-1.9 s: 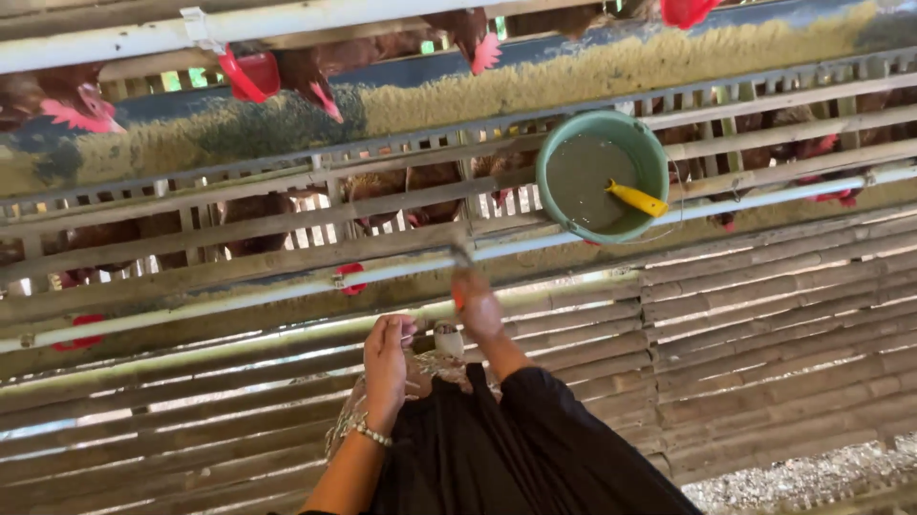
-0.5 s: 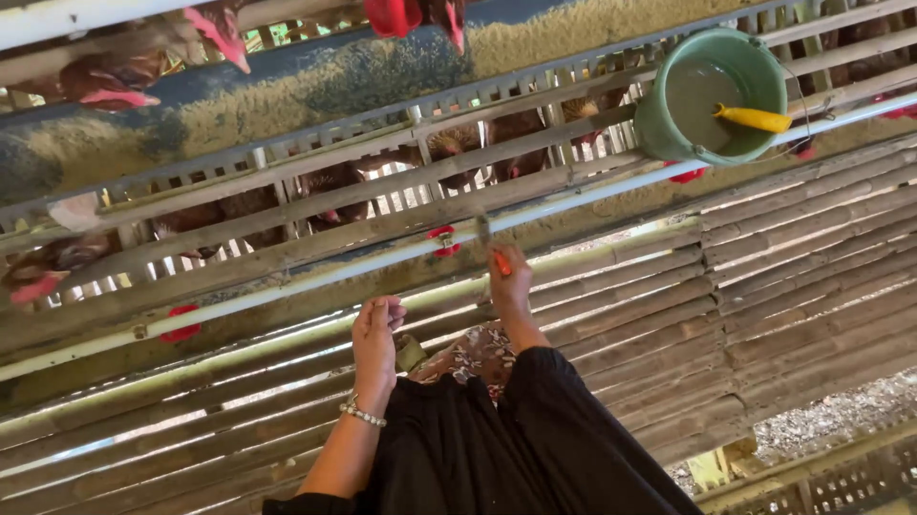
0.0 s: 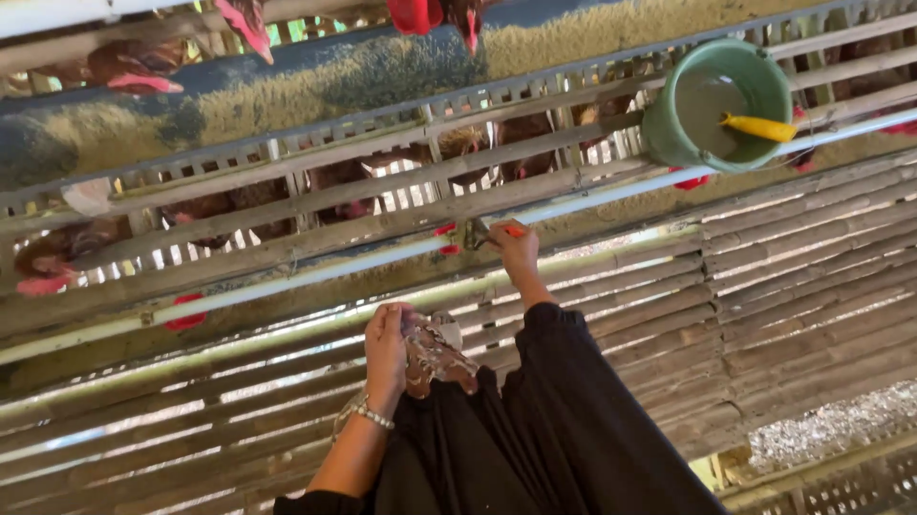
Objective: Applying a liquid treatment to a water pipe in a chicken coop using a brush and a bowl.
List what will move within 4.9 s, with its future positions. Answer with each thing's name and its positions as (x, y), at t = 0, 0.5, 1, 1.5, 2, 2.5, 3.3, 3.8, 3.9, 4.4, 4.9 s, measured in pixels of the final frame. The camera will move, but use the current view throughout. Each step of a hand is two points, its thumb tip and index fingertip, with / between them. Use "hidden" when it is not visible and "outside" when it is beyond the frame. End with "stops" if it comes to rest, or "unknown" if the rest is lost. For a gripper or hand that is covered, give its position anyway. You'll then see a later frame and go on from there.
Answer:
paintbrush with orange handle: (490, 233) (450, 271) (439, 253) (392, 249) (295, 299) (306, 312) (343, 286) (251, 319) (273, 300) (276, 292) (286, 318)
left hand: (392, 306)/(410, 311) (386, 303)/(405, 305) (308, 316)/(328, 320) (248, 319)/(268, 324) (217, 310)/(239, 314) (217, 328)/(237, 330) (197, 329)/(218, 327) (128, 337)/(150, 338) (113, 345)/(135, 348) (82, 357)/(106, 360) (92, 360)/(113, 364)
right hand: (490, 234)/(492, 228) (453, 272)/(452, 269) (426, 269)/(426, 262) (397, 251)/(392, 251) (301, 325)/(291, 308) (313, 319)/(316, 314) (341, 295)/(345, 305) (249, 331)/(249, 324) (260, 324)/(259, 315) (279, 290)/(284, 296) (289, 316)/(285, 319)

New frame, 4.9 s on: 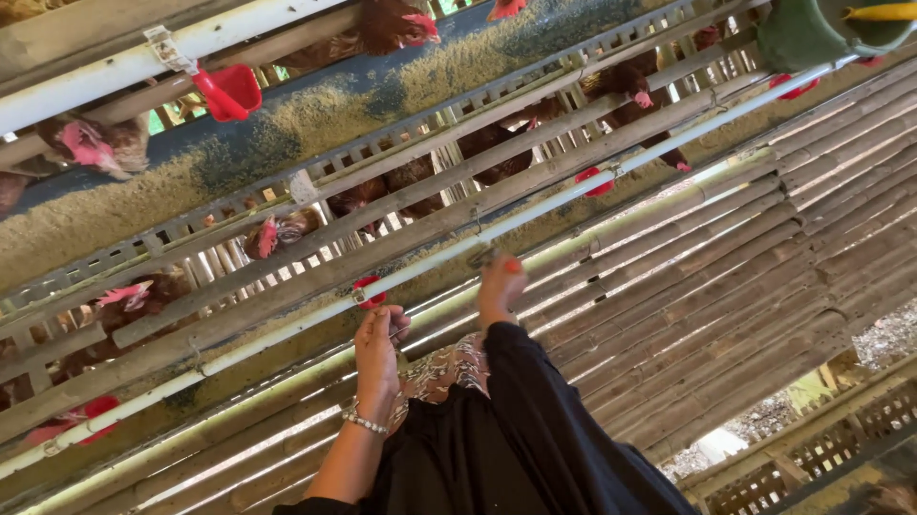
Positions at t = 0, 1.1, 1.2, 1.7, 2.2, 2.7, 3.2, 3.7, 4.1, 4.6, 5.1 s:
paintbrush with orange handle: (496, 262) (390, 309) (419, 273) (395, 293) (446, 295) (363, 346) (346, 359) (342, 316) (339, 299) (296, 316) (267, 371)
left hand: (380, 311)/(398, 312) (318, 323)/(336, 322) (308, 327)/(326, 324) (297, 344)/(315, 342) (307, 365)/(324, 360) (305, 388)/(321, 382) (243, 407)/(263, 403) (181, 426)/(200, 421) (170, 433)/(190, 429) (154, 431)/(175, 426) (152, 436)/(173, 433)
right hand: (498, 260)/(497, 263) (394, 316)/(395, 311) (420, 288)/(423, 289) (397, 298)/(401, 292) (452, 295)/(458, 301) (368, 344)/(367, 335) (350, 373)/(348, 367) (335, 336)/(335, 330) (331, 315)/(334, 312) (294, 328)/(298, 325) (281, 384)/(271, 373)

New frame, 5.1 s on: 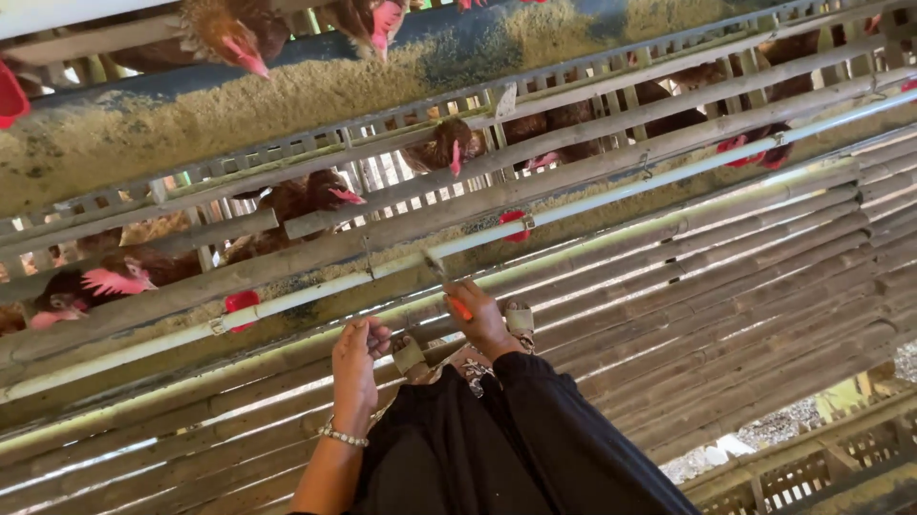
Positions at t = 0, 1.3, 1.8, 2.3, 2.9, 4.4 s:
paintbrush with orange handle: (446, 285) (422, 274) (433, 288) (403, 271) (446, 284) (661, 110)
left hand: (360, 324)/(378, 325) (340, 331)/(355, 329) (332, 337)/(347, 334) (332, 344)/(348, 342) (343, 341)/(359, 339) (458, 278)/(474, 275)
right hand: (457, 300)/(451, 287) (424, 273)/(430, 269) (423, 300)/(420, 298) (410, 268)/(410, 268) (440, 301)/(440, 298) (665, 144)/(665, 133)

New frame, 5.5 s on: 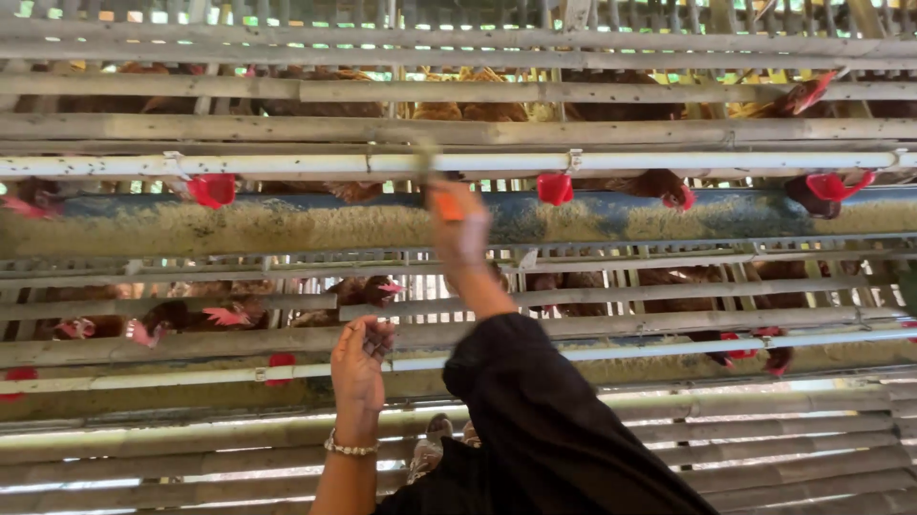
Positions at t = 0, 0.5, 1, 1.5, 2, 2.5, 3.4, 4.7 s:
paintbrush with orange handle: (434, 183) (440, 175) (424, 172) (375, 200) (415, 193) (526, 187) (618, 191) (577, 211)
left hand: (360, 326)/(373, 321) (357, 302)/(372, 298) (366, 302)/(380, 299) (361, 308)/(373, 305) (361, 313)/(373, 310) (402, 299)/(416, 297) (470, 291)/(482, 291) (520, 317)/(533, 314)
right hand: (435, 199)/(433, 187) (451, 174)/(459, 177) (456, 162)/(469, 171) (389, 213)/(385, 214) (411, 213)/(408, 209) (528, 204)/(527, 197) (615, 209)/(616, 203) (578, 237)/(572, 230)

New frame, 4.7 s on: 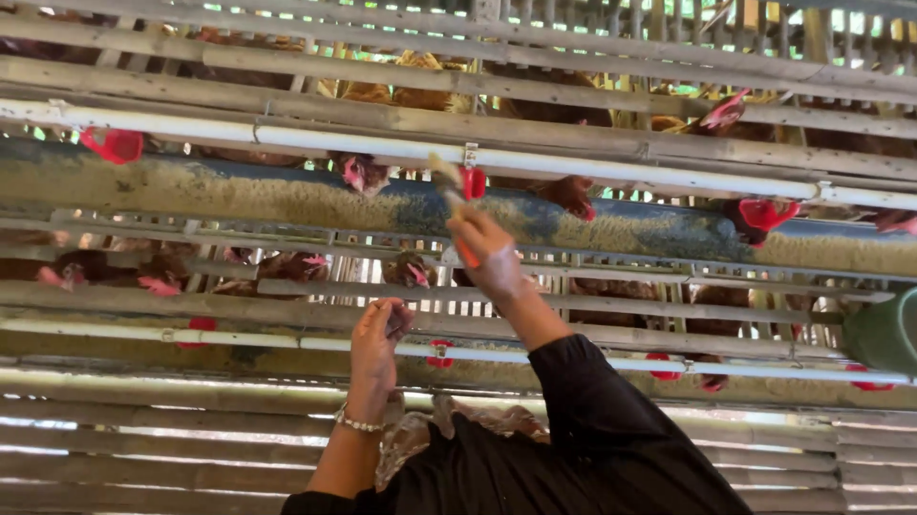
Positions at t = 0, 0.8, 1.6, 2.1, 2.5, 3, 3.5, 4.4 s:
paintbrush with orange handle: (456, 207) (260, 161) (438, 177) (508, 217) (519, 196) (480, 182) (482, 159) (514, 187)
left hand: (384, 308)/(398, 306) (265, 283)/(278, 281) (299, 267)/(312, 269) (340, 269)/(354, 271) (385, 273)/(399, 277) (372, 283)/(387, 283) (367, 284)/(380, 285) (394, 266)/(408, 269)
right hand: (456, 234)/(449, 226) (270, 177)/(263, 168) (433, 193)/(431, 186) (499, 228)/(496, 221) (511, 209)/(509, 206) (479, 204)/(477, 201) (483, 178)/(482, 172) (512, 207)/(511, 200)

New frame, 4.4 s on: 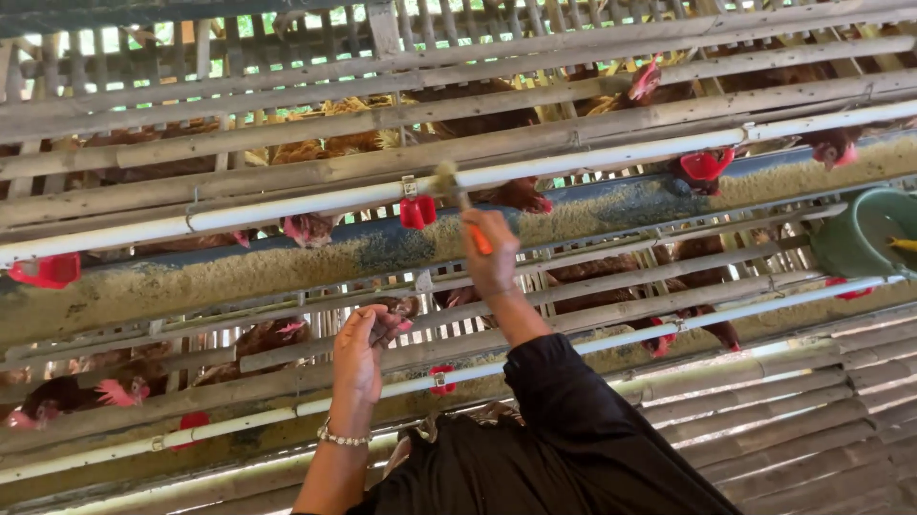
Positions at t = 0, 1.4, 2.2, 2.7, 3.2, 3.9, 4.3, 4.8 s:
paintbrush with orange handle: (463, 205) (478, 163) (592, 208) (584, 193) (599, 187) (509, 166) (517, 202) (603, 189)
left hand: (367, 314)/(382, 312) (380, 333)/(390, 331) (401, 323)/(411, 320) (440, 282)/(453, 279) (448, 301)/(459, 297) (477, 308)/(488, 306) (443, 327)/(455, 323) (463, 332)/(475, 330)
right hand: (467, 224)/(463, 218) (497, 152)/(518, 141) (580, 215)/(576, 216) (575, 211)/(575, 202) (589, 203)/(587, 194) (520, 154)/(519, 156) (528, 216)/(526, 209) (600, 204)/(594, 205)

